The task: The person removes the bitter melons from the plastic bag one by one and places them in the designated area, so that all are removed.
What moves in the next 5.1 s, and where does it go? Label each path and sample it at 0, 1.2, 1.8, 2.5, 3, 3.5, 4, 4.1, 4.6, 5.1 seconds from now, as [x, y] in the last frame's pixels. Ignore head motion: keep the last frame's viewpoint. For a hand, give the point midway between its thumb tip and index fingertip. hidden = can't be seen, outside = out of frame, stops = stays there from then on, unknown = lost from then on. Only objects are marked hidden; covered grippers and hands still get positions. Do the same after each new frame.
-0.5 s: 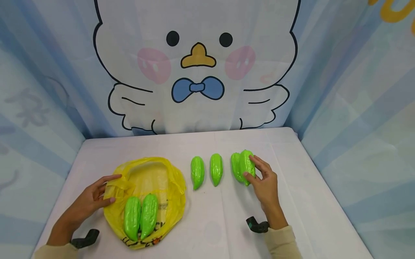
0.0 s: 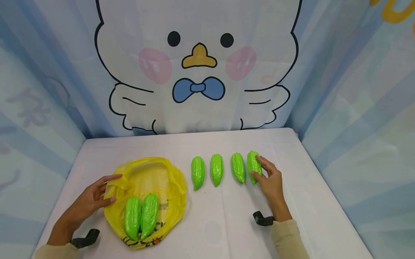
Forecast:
right hand: [254, 163] [257, 161] [251, 159] [222, 164] [200, 170] [180, 179] [161, 191] [159, 193] [149, 204] [144, 209]

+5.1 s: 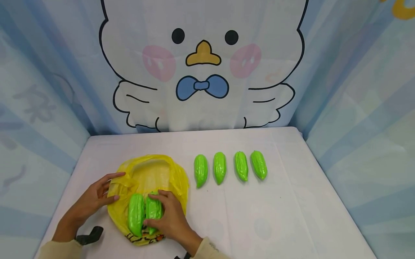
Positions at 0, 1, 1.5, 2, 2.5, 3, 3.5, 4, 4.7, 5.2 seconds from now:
green bitter melon: [154, 212] [163, 201] [176, 189] [191, 180] [209, 174] [224, 170] [242, 164] [257, 160] [272, 159] [275, 160]
right hand: [147, 206] [159, 194] [172, 183] [188, 174] [206, 168] [223, 165] [241, 158] [255, 154] [271, 153] [275, 154]

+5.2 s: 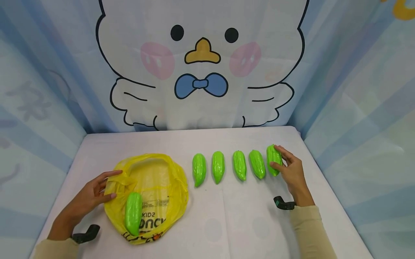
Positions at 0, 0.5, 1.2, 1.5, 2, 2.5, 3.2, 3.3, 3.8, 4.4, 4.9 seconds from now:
right hand: [273, 153] [274, 156] [272, 158] [272, 157] [269, 153] [254, 153] [228, 157] [224, 157] [207, 161] [188, 169] [172, 178]

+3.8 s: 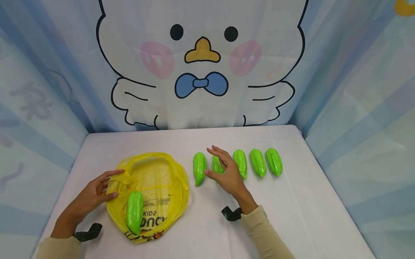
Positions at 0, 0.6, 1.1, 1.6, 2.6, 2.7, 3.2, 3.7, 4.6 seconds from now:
green bitter melon: [135, 212] [135, 212] [135, 212] [135, 212] [135, 212] [135, 212] [136, 212] [136, 211] [145, 197]
right hand: [207, 160] [188, 168] [172, 176] [157, 186] [136, 202] [134, 204] [131, 207] [132, 206] [143, 192]

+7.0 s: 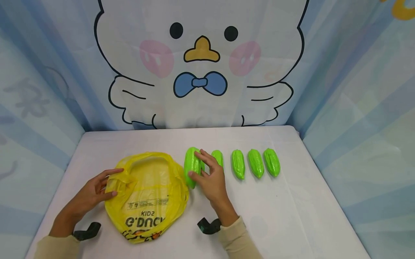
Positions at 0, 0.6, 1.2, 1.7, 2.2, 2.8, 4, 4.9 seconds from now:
green bitter melon: [193, 167] [207, 163] [221, 159] [235, 156] [246, 153] [261, 153] [284, 155] [289, 159]
right hand: [193, 162] [208, 158] [222, 154] [236, 151] [248, 148] [264, 147] [286, 147] [289, 153]

